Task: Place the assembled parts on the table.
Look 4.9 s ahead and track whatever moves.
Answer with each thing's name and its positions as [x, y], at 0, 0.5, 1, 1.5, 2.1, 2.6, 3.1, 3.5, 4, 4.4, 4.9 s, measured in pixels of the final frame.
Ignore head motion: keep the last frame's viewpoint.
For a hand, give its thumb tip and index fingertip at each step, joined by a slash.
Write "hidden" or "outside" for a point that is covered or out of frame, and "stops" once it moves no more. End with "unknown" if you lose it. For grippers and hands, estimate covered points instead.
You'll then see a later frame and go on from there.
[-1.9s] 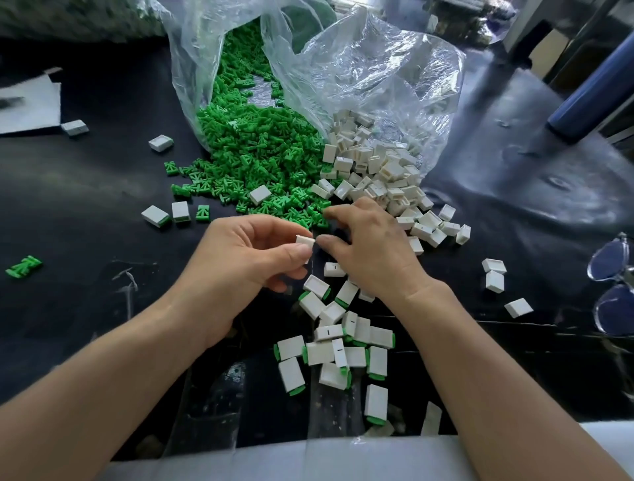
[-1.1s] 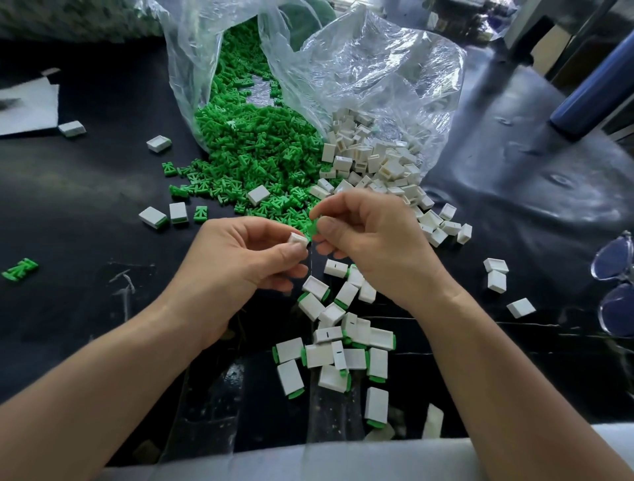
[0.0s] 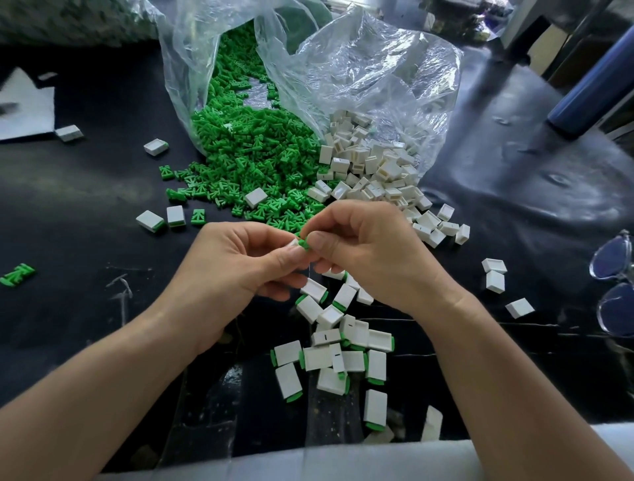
white rectangular plastic housing: [294, 244] [293, 241] [292, 256] [293, 252] [299, 227] [299, 238] [299, 247] [299, 249] hidden hidden hidden
green plastic insert: [303, 244] [300, 240] [300, 255] [301, 242] [303, 219] [297, 228] [296, 228] hidden hidden hidden hidden
left hand: [313, 251]/[316, 254] [306, 247]/[310, 251] [307, 264]/[308, 270] [315, 263]/[315, 262] [311, 243]/[326, 225] [309, 245]/[328, 225] [298, 237]/[321, 235] [296, 243]/[320, 232] [289, 243]/[316, 226] [289, 243]/[316, 225] [292, 246]/[314, 230]
right hand: [301, 238]/[299, 241] [301, 233]/[314, 261] [302, 250]/[319, 268] [299, 246]/[316, 267] [312, 191]/[258, 266] [288, 208]/[260, 260] [290, 205]/[280, 272] [287, 213]/[286, 271] [278, 220]/[280, 256] [277, 216]/[260, 239] [280, 215]/[261, 234]

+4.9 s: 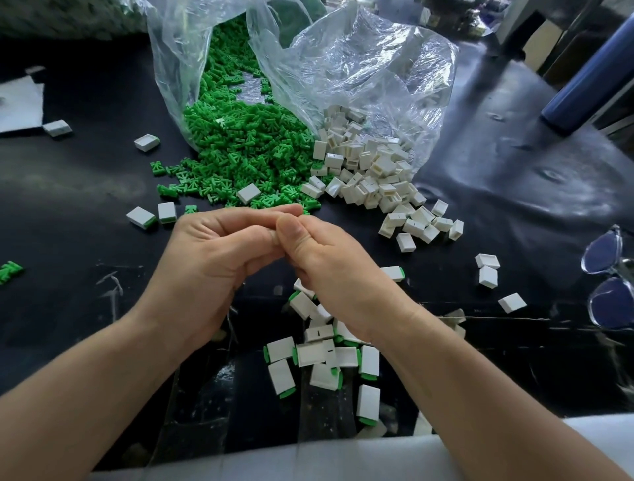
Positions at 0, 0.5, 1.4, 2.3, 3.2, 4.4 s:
white rectangular plastic housing: hidden hidden [386, 205] [270, 226] stops
left hand: [284, 242]/[306, 226] [284, 238]/[312, 224] [308, 245]/[314, 248] [273, 219]/[276, 215] [279, 233]/[279, 221] [294, 239]/[284, 223]
right hand: [272, 211]/[253, 230] [273, 204]/[267, 264] [379, 200]/[374, 189] [316, 206]/[315, 207] [303, 218]/[293, 201] [289, 226]/[288, 221]

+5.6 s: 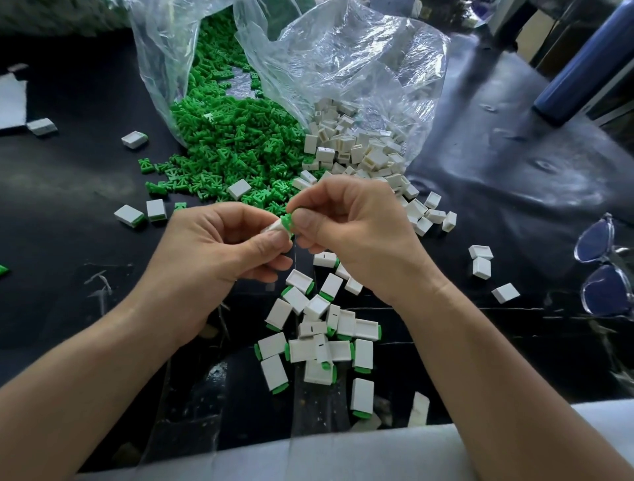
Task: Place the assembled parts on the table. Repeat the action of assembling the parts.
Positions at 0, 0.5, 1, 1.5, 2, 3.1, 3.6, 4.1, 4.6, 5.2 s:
white rectangular plastic housing: [277, 227] [274, 221] [276, 226] [277, 228] [277, 252] hidden hidden [284, 231] hidden hidden
green plastic insert: [286, 221] [303, 206] [286, 222] [288, 225] [285, 250] [284, 219] [281, 218] [279, 217] hidden hidden
left hand: [290, 238]/[292, 234] [284, 229]/[285, 221] [288, 238]/[288, 229] [292, 239]/[292, 237] [299, 263]/[293, 262] [292, 235]/[308, 221] [293, 235]/[309, 225] [292, 236]/[311, 220] [279, 228]/[309, 213] [275, 230]/[305, 211]
right hand: [285, 217]/[285, 215] [292, 210]/[284, 206] [284, 214]/[289, 217] [286, 220]/[294, 247] [284, 243]/[300, 258] [277, 187]/[247, 263] [273, 191]/[253, 241] [272, 192]/[275, 257] [270, 203]/[239, 220] [268, 199]/[245, 217]

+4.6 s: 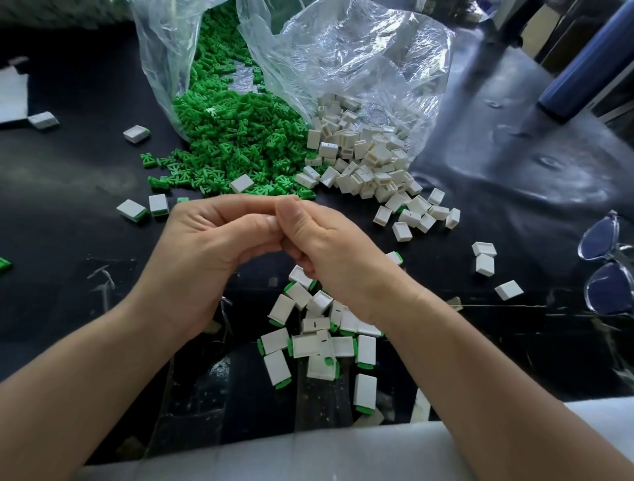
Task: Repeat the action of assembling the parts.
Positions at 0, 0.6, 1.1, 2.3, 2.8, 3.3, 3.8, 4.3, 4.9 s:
white rectangular plastic housing: hidden hidden [303, 248] [316, 294] stops
white rectangular plastic housing: [382, 216] [382, 216] hidden [274, 223] [275, 220] [277, 223] [279, 224] [283, 230] [279, 231]
green plastic insert: hidden hidden hidden hidden hidden [320, 200] [293, 214] [293, 221] [290, 227]
left hand: [283, 223]/[313, 208] [279, 225]/[310, 206] [318, 259]/[321, 228] [296, 232]/[284, 220] [290, 227]/[283, 216] [288, 232]/[286, 218] [290, 231]/[288, 219] [294, 236]/[295, 225] [295, 235]/[294, 226]
right hand: [274, 197]/[243, 215] [271, 194]/[248, 212] [322, 178]/[330, 207] [288, 205]/[289, 217] [287, 232]/[285, 222] [321, 175]/[307, 197] [294, 211]/[289, 209] [290, 221]/[287, 214] [284, 229]/[283, 225]

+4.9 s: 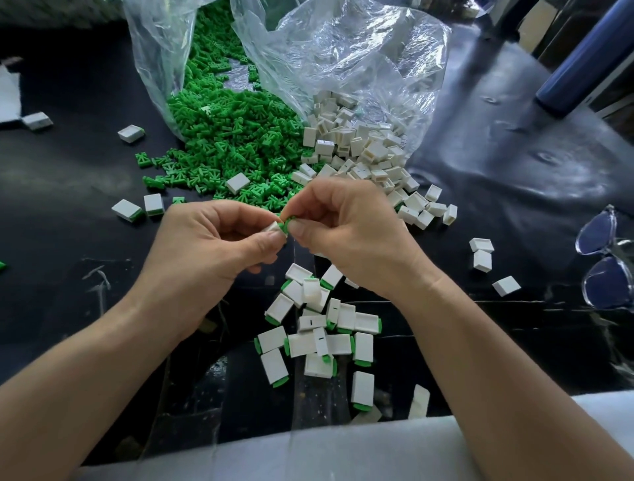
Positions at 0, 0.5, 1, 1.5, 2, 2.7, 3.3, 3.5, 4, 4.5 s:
white rectangular plastic housing: [274, 229] [274, 218] [278, 241] [272, 213] hidden hidden [275, 230] [274, 233] hidden hidden
green plastic insert: [285, 225] [283, 214] [285, 211] [288, 208] [285, 211] [274, 208] hidden hidden hidden hidden
left hand: [290, 233]/[289, 224] [283, 226]/[290, 221] [295, 246]/[299, 253] [283, 222]/[296, 200] [295, 230]/[315, 209] [292, 224]/[304, 204] [274, 222]/[306, 213] [283, 237]/[302, 209] [277, 220]/[303, 201] [274, 218]/[303, 201]
right hand: [280, 227]/[278, 223] [283, 206]/[289, 229] [280, 232]/[293, 246] [312, 153]/[283, 212] [275, 174]/[227, 235] [269, 188]/[233, 242] [263, 200]/[253, 253] [260, 204]/[249, 259] [259, 204]/[250, 232] [257, 201]/[239, 220]

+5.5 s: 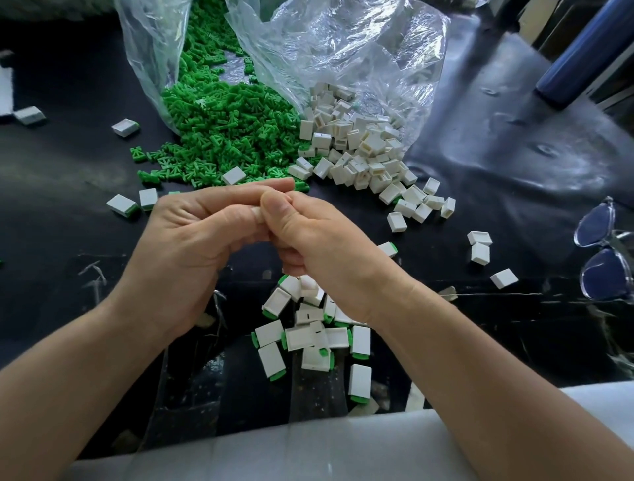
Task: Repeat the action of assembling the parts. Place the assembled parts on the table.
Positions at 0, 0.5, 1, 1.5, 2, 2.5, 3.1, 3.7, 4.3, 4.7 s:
white rectangular plastic housing: hidden [275, 211] [296, 256] [316, 271] stops
green plastic insert: hidden [276, 197] [292, 237] [305, 271] stops
white rectangular plastic housing: hidden hidden hidden [337, 166] [257, 200] [259, 204] [263, 211] [268, 217] stops
green plastic insert: hidden hidden hidden hidden [274, 231] [274, 231] [290, 205] [282, 210] [280, 211] [278, 217]
left hand: [271, 206]/[297, 189] [282, 215]/[293, 197] [298, 237]/[316, 239] [289, 226]/[295, 199] [265, 202]/[262, 191] [262, 207]/[262, 192] [268, 215]/[270, 199] [272, 223]/[274, 206] [279, 218]/[278, 206] [278, 224]/[288, 230]
right hand: [255, 193]/[235, 211] [318, 147]/[306, 199] [381, 179]/[367, 145] [328, 165]/[333, 156] [278, 206]/[271, 211] [270, 223]/[266, 213] [296, 198]/[286, 195] [282, 205]/[275, 203] [277, 203]/[279, 216] [276, 210]/[288, 233]

